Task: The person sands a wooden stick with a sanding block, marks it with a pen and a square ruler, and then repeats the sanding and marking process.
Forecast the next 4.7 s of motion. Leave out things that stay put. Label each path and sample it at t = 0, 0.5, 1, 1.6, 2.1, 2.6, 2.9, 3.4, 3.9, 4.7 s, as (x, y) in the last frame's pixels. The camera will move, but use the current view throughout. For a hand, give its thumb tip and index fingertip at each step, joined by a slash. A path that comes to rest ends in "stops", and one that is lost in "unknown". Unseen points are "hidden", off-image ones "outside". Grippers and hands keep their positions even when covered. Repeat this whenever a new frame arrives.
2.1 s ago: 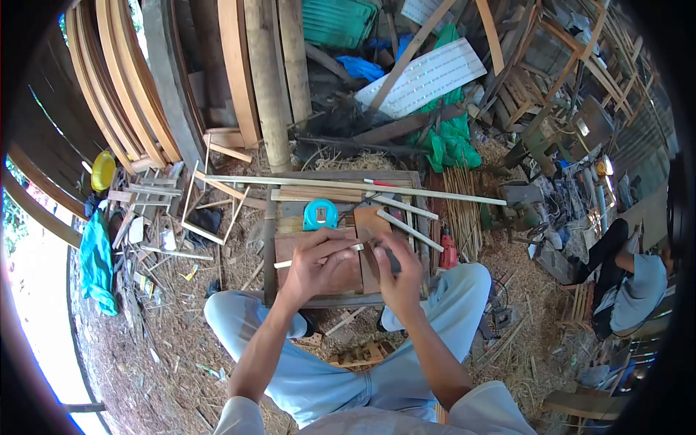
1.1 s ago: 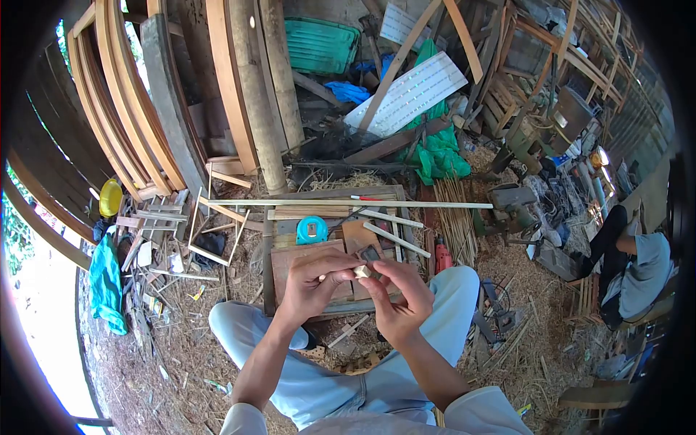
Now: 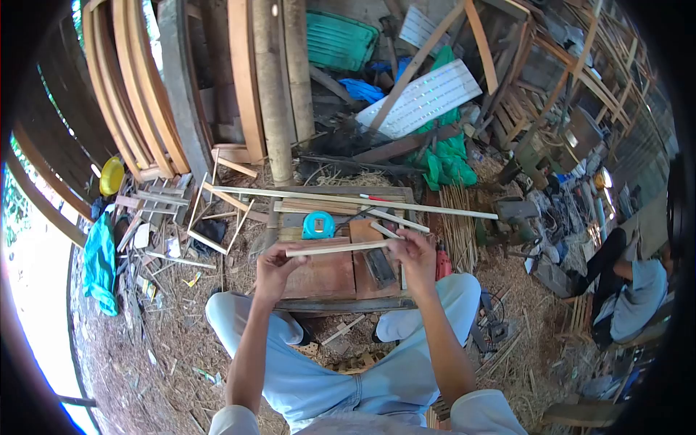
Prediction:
short pale wooden stick: (336, 249) (322, 249) (318, 232) (309, 253) stops
black pen: hidden hidden hidden hidden hidden hidden hidden hidden (403, 213) (394, 200)
short pale wooden stick: (396, 238) (396, 238) (396, 238) (395, 238) (399, 246) (402, 266) stops
short pale wooden stick: (396, 220) (396, 220) (396, 220) (396, 220) (396, 220) (396, 218) (399, 221) (393, 227) (392, 238) (385, 231)
left hand: (302, 257)/(301, 243) (277, 238)/(277, 226) (304, 250)/(305, 227) (374, 247)/(380, 232) (391, 253)/(389, 247) (380, 245)/(383, 239) (387, 245)/(387, 238) (387, 244)/(389, 232) (383, 245)/(389, 228) (382, 250)/(384, 235)
right hand: (393, 240)/(395, 234) (363, 266)/(366, 256) (368, 244)/(368, 237) (407, 240)/(411, 230) (403, 241)/(407, 221) (411, 238)/(416, 227) (412, 240)/(417, 230) (412, 234)/(414, 220) (398, 219)/(400, 213) (380, 210)/(389, 208)

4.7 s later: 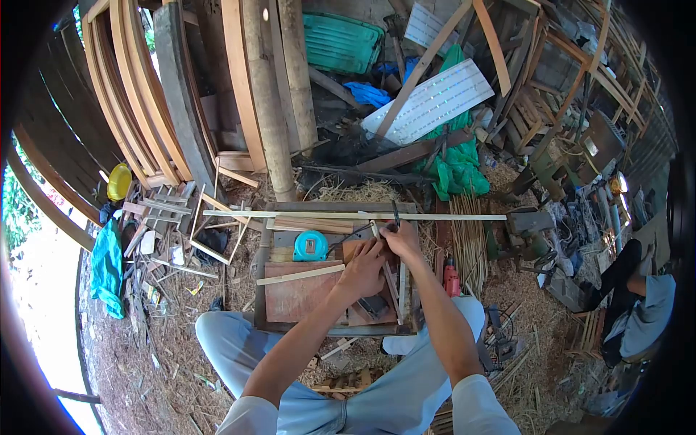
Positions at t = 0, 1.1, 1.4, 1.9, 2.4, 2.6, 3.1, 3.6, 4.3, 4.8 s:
short pale wooden stick: (301, 275) (301, 275) (301, 275) (301, 275) (301, 275) (301, 275) (301, 275) (301, 275) (308, 275) (317, 271)
dark sanding block: (373, 303) (373, 303) (373, 303) (385, 299) (401, 237) (401, 236) (394, 222) stops
metal square ruler with dark red handle: hidden (423, 183) (401, 187) (396, 195) (421, 180) (411, 183) (307, 276) (302, 293) (355, 212) (344, 213)
black pen: (396, 216) (485, 207) (467, 209) (462, 218) (483, 219) (476, 218) (384, 252) (387, 261) (432, 238) (423, 239)
left hand: (380, 272)/(383, 256) (392, 263)/(389, 239) (402, 255)/(399, 238) (386, 310)/(391, 282) (392, 236)/(413, 227) (385, 239)/(404, 228) (239, 278)/(232, 276) (249, 293)/(248, 296) (290, 281)/(290, 264) (303, 273)/(306, 263)
right hand: (381, 228)/(391, 224) (469, 200)/(468, 198) (448, 204)/(447, 204) (443, 210)/(443, 209) (464, 210)/(464, 211) (457, 209)/(457, 212) (360, 259)/(361, 259) (365, 270)/(367, 268) (414, 236)/(411, 238) (401, 235)/(400, 237)

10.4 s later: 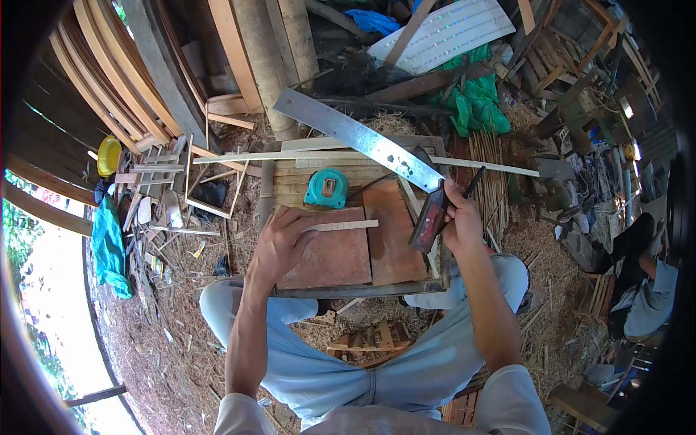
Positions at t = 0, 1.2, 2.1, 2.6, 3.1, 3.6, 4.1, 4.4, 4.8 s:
metal square ruler with dark red handle: (374, 145) (379, 141) (376, 142) (371, 147) (334, 249) (335, 266) (323, 252) stops
black pen: (472, 184) (475, 184) (474, 184) (470, 183) (441, 198) (429, 202) (423, 204) (418, 203) (418, 200)
left hand: (314, 233)/(317, 218) (327, 244)/(327, 223) (322, 232)/(328, 223) (315, 240)/(318, 223) (289, 245)/(290, 235) (267, 237)/(267, 225) (254, 261)/(252, 265) (261, 260)/(255, 261) (263, 254)/(262, 254)
right hand: (449, 175)/(447, 185) (452, 172)/(448, 182) (452, 172)/(447, 183) (449, 173)/(445, 180) (413, 206)/(410, 202) (399, 216)/(397, 216) (394, 217)/(393, 213) (389, 216)/(388, 212) (387, 213)/(386, 212)

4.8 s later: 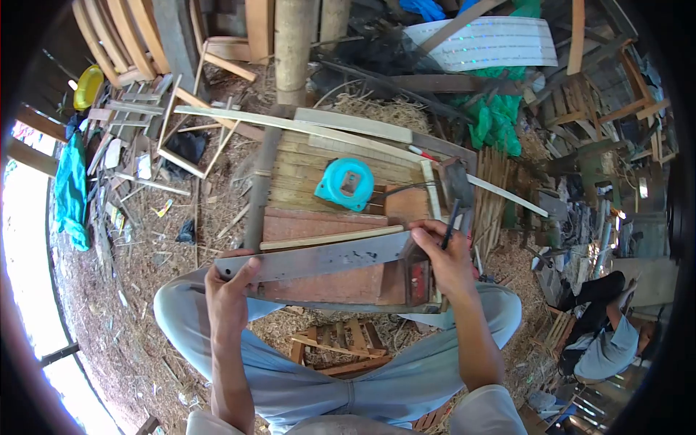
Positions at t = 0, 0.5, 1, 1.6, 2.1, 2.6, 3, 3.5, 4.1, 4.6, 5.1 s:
left hand: (253, 255)/(249, 252) (255, 251)/(250, 247) (254, 248)/(249, 245) stops

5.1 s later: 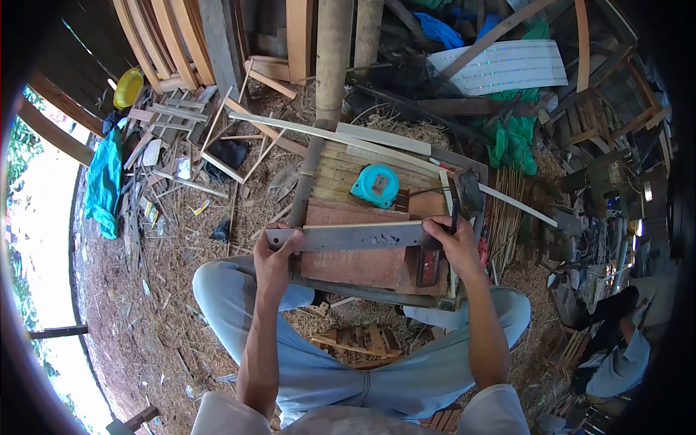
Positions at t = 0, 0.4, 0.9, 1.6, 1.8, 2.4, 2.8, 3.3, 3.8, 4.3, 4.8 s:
metal square ruler with dark red handle: (359, 237) (359, 236) (359, 237) (359, 237) (360, 236) (359, 237) (359, 235) (359, 236) (344, 236) (342, 239) (348, 239)
black pen: (455, 216) (455, 217) (454, 217) (454, 217) (455, 216) (455, 217) (452, 216) (470, 211) (358, 218) (341, 214) (361, 214)
right hand: (426, 221)/(423, 221) (425, 221)/(423, 220) (425, 222)/(422, 221) (425, 221)/(424, 220) (425, 222)/(423, 220) (424, 222)/(423, 220) (424, 222)/(423, 220) (449, 202)/(440, 200) (335, 215)/(336, 215) (320, 212)/(325, 213) (339, 215)/(346, 212)

